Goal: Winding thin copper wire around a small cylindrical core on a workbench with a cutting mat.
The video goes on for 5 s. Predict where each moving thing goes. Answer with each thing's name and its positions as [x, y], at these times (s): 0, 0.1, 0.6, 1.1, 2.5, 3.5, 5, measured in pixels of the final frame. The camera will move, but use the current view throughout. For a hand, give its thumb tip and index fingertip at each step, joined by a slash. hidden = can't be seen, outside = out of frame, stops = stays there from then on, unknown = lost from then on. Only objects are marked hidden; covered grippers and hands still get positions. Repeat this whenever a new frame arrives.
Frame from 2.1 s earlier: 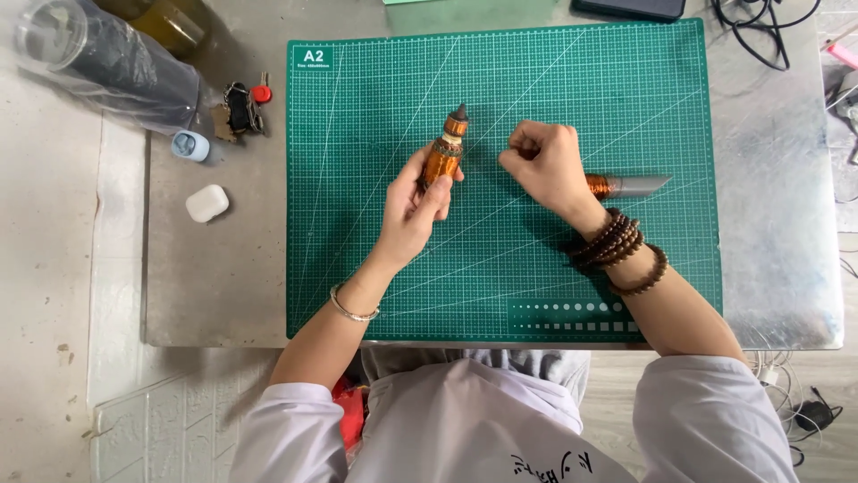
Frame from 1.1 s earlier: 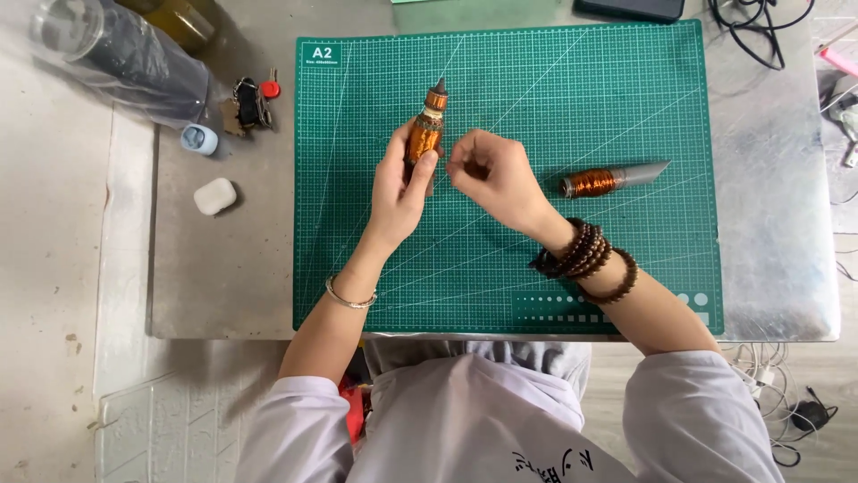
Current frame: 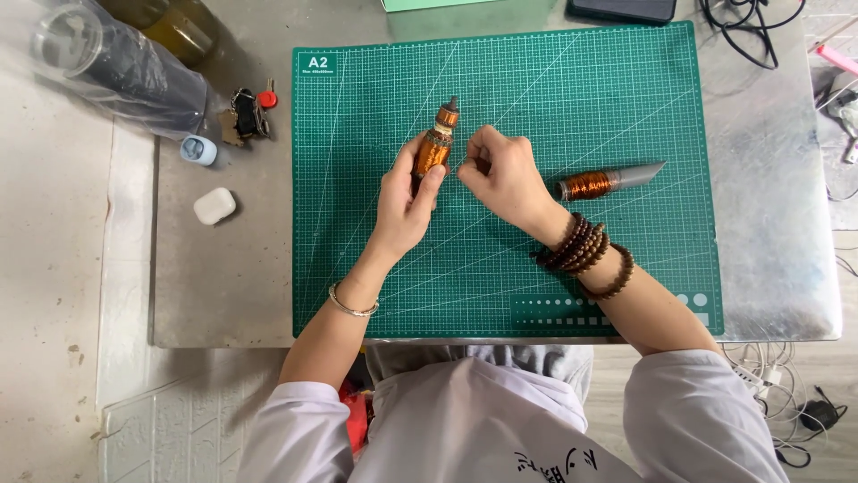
copper-wound motor rotor: [434, 150] [433, 149] [420, 142] [404, 138] [397, 139] [444, 148] [443, 149]
left hand: [439, 170]/[436, 139] [436, 169]/[434, 138] [422, 162]/[421, 129] [406, 158]/[407, 124] [403, 158]/[404, 123] [436, 167]/[450, 137] [444, 172]/[453, 146]
right hand: [473, 160]/[471, 162] [477, 159]/[475, 160] [496, 144]/[494, 148] [512, 135]/[511, 140] [470, 173]/[456, 131] [460, 163]/[458, 172] [462, 162]/[462, 170]

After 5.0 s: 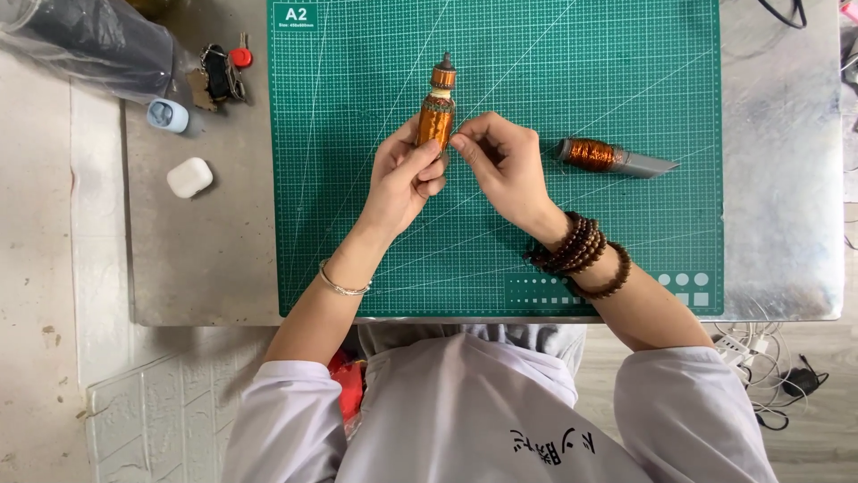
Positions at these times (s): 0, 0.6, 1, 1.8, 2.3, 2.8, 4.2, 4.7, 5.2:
left hand: [436, 144]/[447, 115] [425, 130]/[445, 102] [433, 137]/[449, 111] [417, 127]/[444, 104] [419, 131]/[437, 100] [432, 140]/[453, 121] [429, 130]/[448, 109] [445, 138]/[447, 107] [429, 125]/[443, 101]

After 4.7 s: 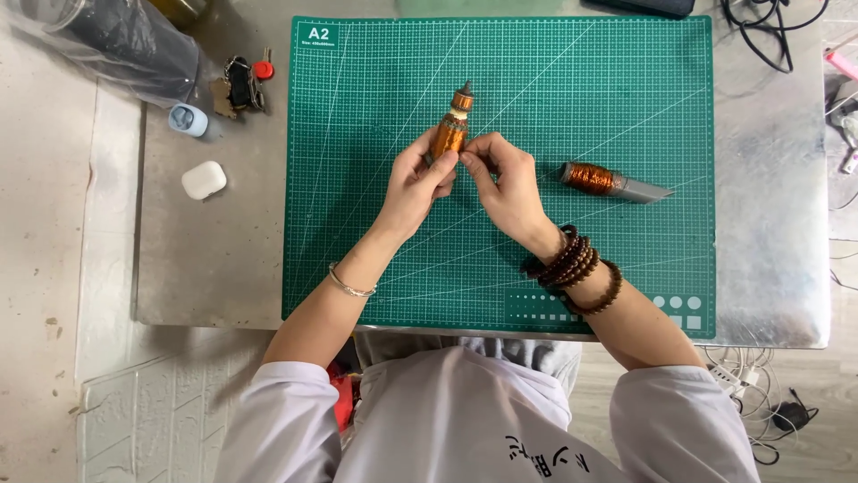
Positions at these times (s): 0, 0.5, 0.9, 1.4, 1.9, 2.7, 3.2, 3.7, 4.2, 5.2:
left hand: [455, 155]/[458, 127] [441, 142]/[454, 120] [445, 152]/[456, 125] [440, 158]/[457, 130] [436, 159]/[458, 134] [439, 149]/[462, 133] [446, 165]/[460, 138] [433, 158]/[460, 133] [436, 161]/[453, 138] [437, 165]/[451, 135]

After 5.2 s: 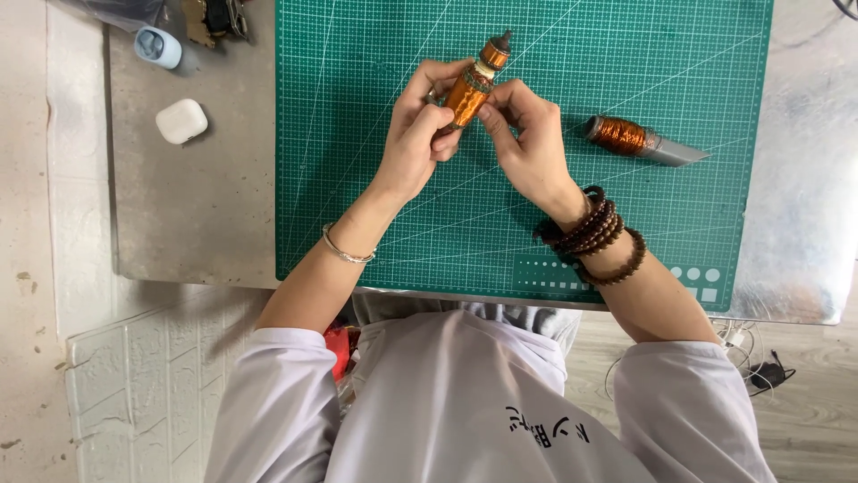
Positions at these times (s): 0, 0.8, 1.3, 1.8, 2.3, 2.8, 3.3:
copper-wound motor rotor: [468, 97] [468, 94] [467, 94] [462, 97] [469, 78] stops
left hand: [452, 111]/[471, 76] [454, 111]/[472, 75] [454, 89]/[476, 68] [447, 83]/[474, 74] [455, 82]/[477, 61] [464, 103]/[481, 72] [464, 96]/[483, 66]

